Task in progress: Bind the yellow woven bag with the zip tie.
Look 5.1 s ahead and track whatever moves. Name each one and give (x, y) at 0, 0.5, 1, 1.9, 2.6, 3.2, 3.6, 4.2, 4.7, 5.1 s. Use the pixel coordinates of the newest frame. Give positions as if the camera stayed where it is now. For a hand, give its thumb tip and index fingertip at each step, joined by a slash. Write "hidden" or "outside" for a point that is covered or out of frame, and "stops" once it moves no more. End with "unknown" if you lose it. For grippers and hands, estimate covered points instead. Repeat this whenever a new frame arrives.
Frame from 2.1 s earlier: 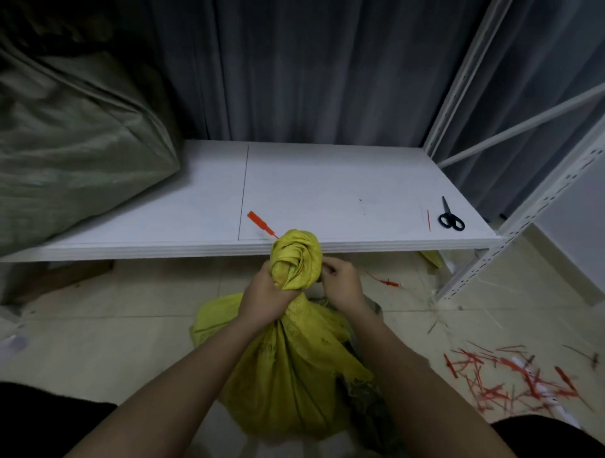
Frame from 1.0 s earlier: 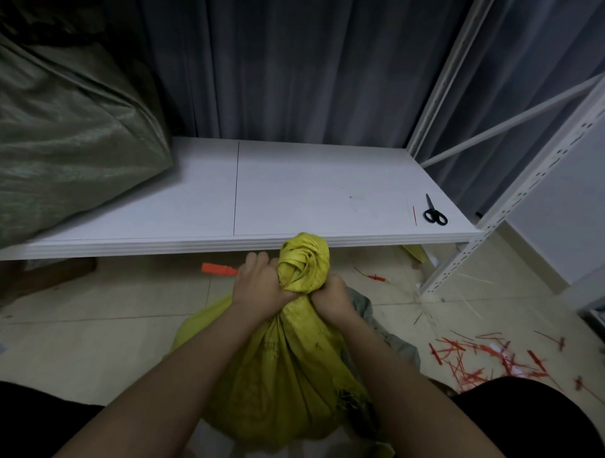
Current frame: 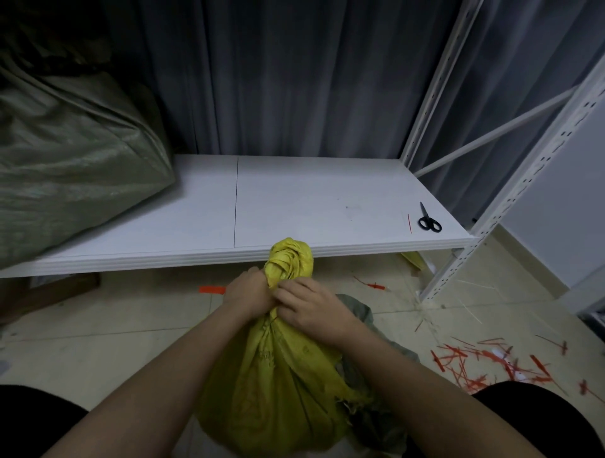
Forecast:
yellow woven bag: (276, 368) (264, 361) (265, 362) (268, 360) (262, 367) (263, 367) (264, 367) (267, 370) stops
red zip tie: (215, 290) (263, 297) (267, 294) hidden (273, 289) (255, 278) (261, 274) stops
left hand: (279, 288)/(270, 281) (279, 295)/(282, 283) (282, 287)/(275, 282) (285, 296)/(278, 264) (257, 294)/(258, 278) (264, 283)/(264, 277) (253, 266)/(266, 266) stops
right hand: (278, 300)/(284, 307) (275, 295)/(270, 288) (275, 291)/(273, 281) (281, 283)/(282, 283) (283, 301)/(285, 294) (273, 284)/(278, 286) (271, 279)/(274, 291) stops

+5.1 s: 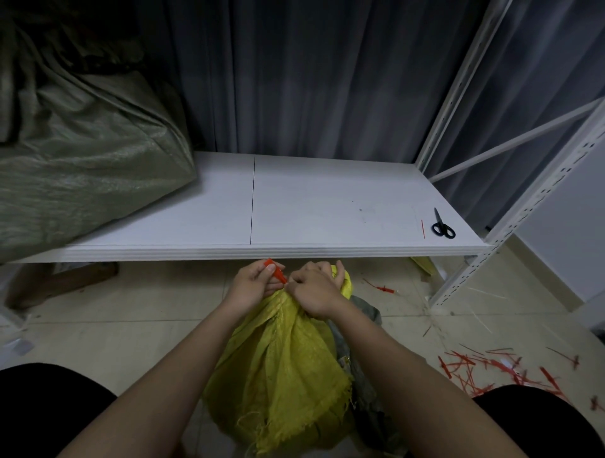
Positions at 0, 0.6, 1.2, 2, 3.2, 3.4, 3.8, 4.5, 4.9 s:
yellow woven bag: (280, 366) (278, 368) (277, 375) (278, 369) (280, 380) (279, 381) (280, 388) (278, 386) (275, 383)
red zip tie: (277, 272) (279, 274) (283, 279) (276, 287) (277, 287) (278, 288) (288, 300) stops
left hand: (273, 266)/(284, 267) (270, 270)/(282, 270) (286, 284)/(292, 281) (272, 284)/(281, 286) (275, 285)/(281, 286) (275, 287)/(279, 282) (285, 306)/(290, 293) (284, 290)/(289, 295) (279, 293)/(280, 299)
right hand: (288, 278)/(291, 291) (287, 278)/(292, 293) (287, 281)/(289, 287) (312, 300)/(293, 284) (285, 292)/(287, 296) (285, 290)/(285, 296) (289, 299)/(287, 306) (291, 299)/(297, 287) (282, 302)/(289, 307)

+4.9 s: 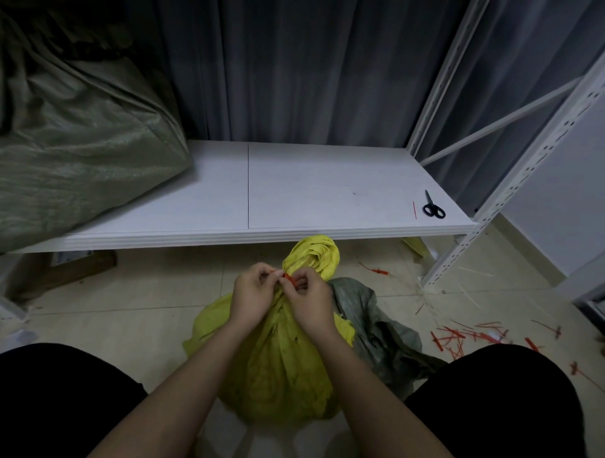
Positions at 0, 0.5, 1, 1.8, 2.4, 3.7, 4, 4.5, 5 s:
yellow woven bag: (279, 351) (282, 356) (279, 352) (285, 350) (286, 338) (283, 336) (286, 328) (309, 293) (341, 281)
red zip tie: (289, 279) (290, 282) (295, 284) (305, 291) (300, 277) (302, 273) (304, 263) (331, 231) (370, 236)
left hand: (279, 270)/(280, 275) (277, 278)/(275, 286) (282, 282)/(279, 280) (295, 283)/(292, 295) (296, 284)/(278, 293) (301, 274)/(293, 279) (298, 263)/(293, 270) (324, 223)/(320, 232) (372, 228)/(359, 225)
right hand: (282, 277)/(289, 282) (297, 285)/(309, 299) (300, 288)/(301, 292) (297, 289)/(301, 287) (294, 280)/(296, 276) (302, 274)/(299, 273) (298, 264)/(295, 261) (344, 236)/(337, 226) (422, 217)/(418, 219)

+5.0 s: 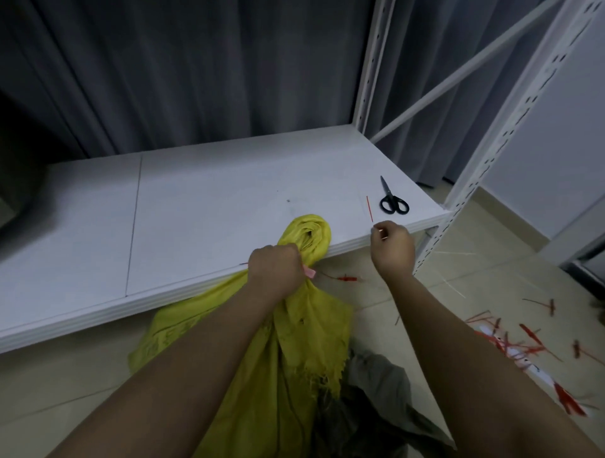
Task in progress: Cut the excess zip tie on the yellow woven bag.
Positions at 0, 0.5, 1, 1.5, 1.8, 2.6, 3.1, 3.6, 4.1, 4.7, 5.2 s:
yellow woven bag: (274, 354) (292, 331) (290, 334) (232, 388) (202, 443) outside outside outside outside outside outside
red zip tie: (308, 272) (316, 272) (316, 274) (258, 306) (203, 332) (175, 366) (169, 380) (169, 380) (173, 386) (167, 389) (163, 395)
black-handled scissors: (390, 198) (389, 194) (385, 191) (276, 251) (208, 357) (190, 433) (176, 430) (180, 429) (170, 435) (167, 444) (168, 438)
left hand: (308, 261)/(290, 257) (315, 251)/(302, 255) (316, 253)/(307, 255) (242, 299)/(244, 300) (184, 330)/(187, 331) (139, 369)/(138, 376) (129, 393)/(129, 402) (129, 396)/(130, 404) (151, 409)/(152, 388) (140, 402)/(164, 382) (134, 402)/(147, 392)
right hand: (378, 227)/(374, 227) (394, 201)/(396, 201) (385, 200)/(389, 206) (262, 272)/(274, 280) (193, 375)/(221, 387) (148, 433)/(200, 446) (134, 420)/(186, 445) (150, 419)/(196, 444) (123, 442)/(191, 447) (114, 449)/(184, 454) (133, 432)/(182, 448)

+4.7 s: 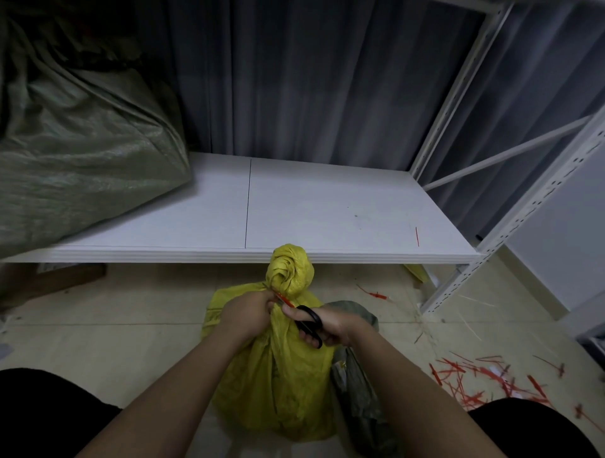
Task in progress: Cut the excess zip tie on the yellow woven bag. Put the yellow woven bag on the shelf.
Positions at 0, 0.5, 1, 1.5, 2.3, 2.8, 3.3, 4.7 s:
yellow woven bag: (276, 361) (274, 362) (273, 365) (276, 362) (322, 326) (322, 326) hidden (276, 339)
black-handled scissors: (300, 316) (295, 318) (296, 321) (302, 315) (415, 244) (447, 238) stops
thin red zip tie tail piece: hidden hidden hidden hidden (391, 235) (414, 229) (417, 237) (417, 237)
left hand: (272, 300)/(281, 297) (268, 299)/(269, 301) (270, 301)/(267, 304) (267, 288)/(262, 297) (385, 235)/(386, 239) (414, 229)/(410, 230) (434, 224)/(426, 220) (258, 304)/(252, 267)
right hand: (276, 308)/(297, 334) (276, 309)/(295, 331) (272, 320)/(291, 333) (281, 318)/(305, 338) (405, 253)/(412, 264) (449, 245)/(450, 249) (453, 239)/(450, 242) (290, 341)/(320, 290)

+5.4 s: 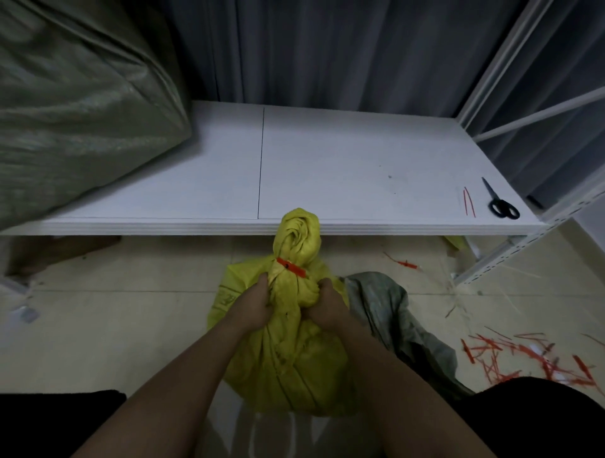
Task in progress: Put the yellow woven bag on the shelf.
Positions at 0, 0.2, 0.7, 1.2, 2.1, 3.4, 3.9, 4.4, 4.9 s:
yellow woven bag: (285, 330) (284, 334) (264, 379) (222, 352) (256, 144) (254, 110) (252, 103) stops
red zip tie: (292, 267) (282, 262) (225, 243) outside outside outside outside outside hidden
left hand: (279, 303)/(273, 271) (277, 297)/(268, 265) (217, 282)/(202, 257) (64, 93)/(64, 75) (248, 43)/outside (249, 76)/(225, 24) (277, 97)/(283, 84) (348, 258)/(350, 245) (361, 360)/(357, 352)
right hand: (295, 307)/(310, 287) (291, 298)/(290, 287) (266, 299)/(269, 294) (245, 155)/(254, 120) (255, 64)/outside (269, 107)/(282, 26) (338, 119)/(333, 122) (388, 307)/(372, 295) (413, 408)/(428, 436)

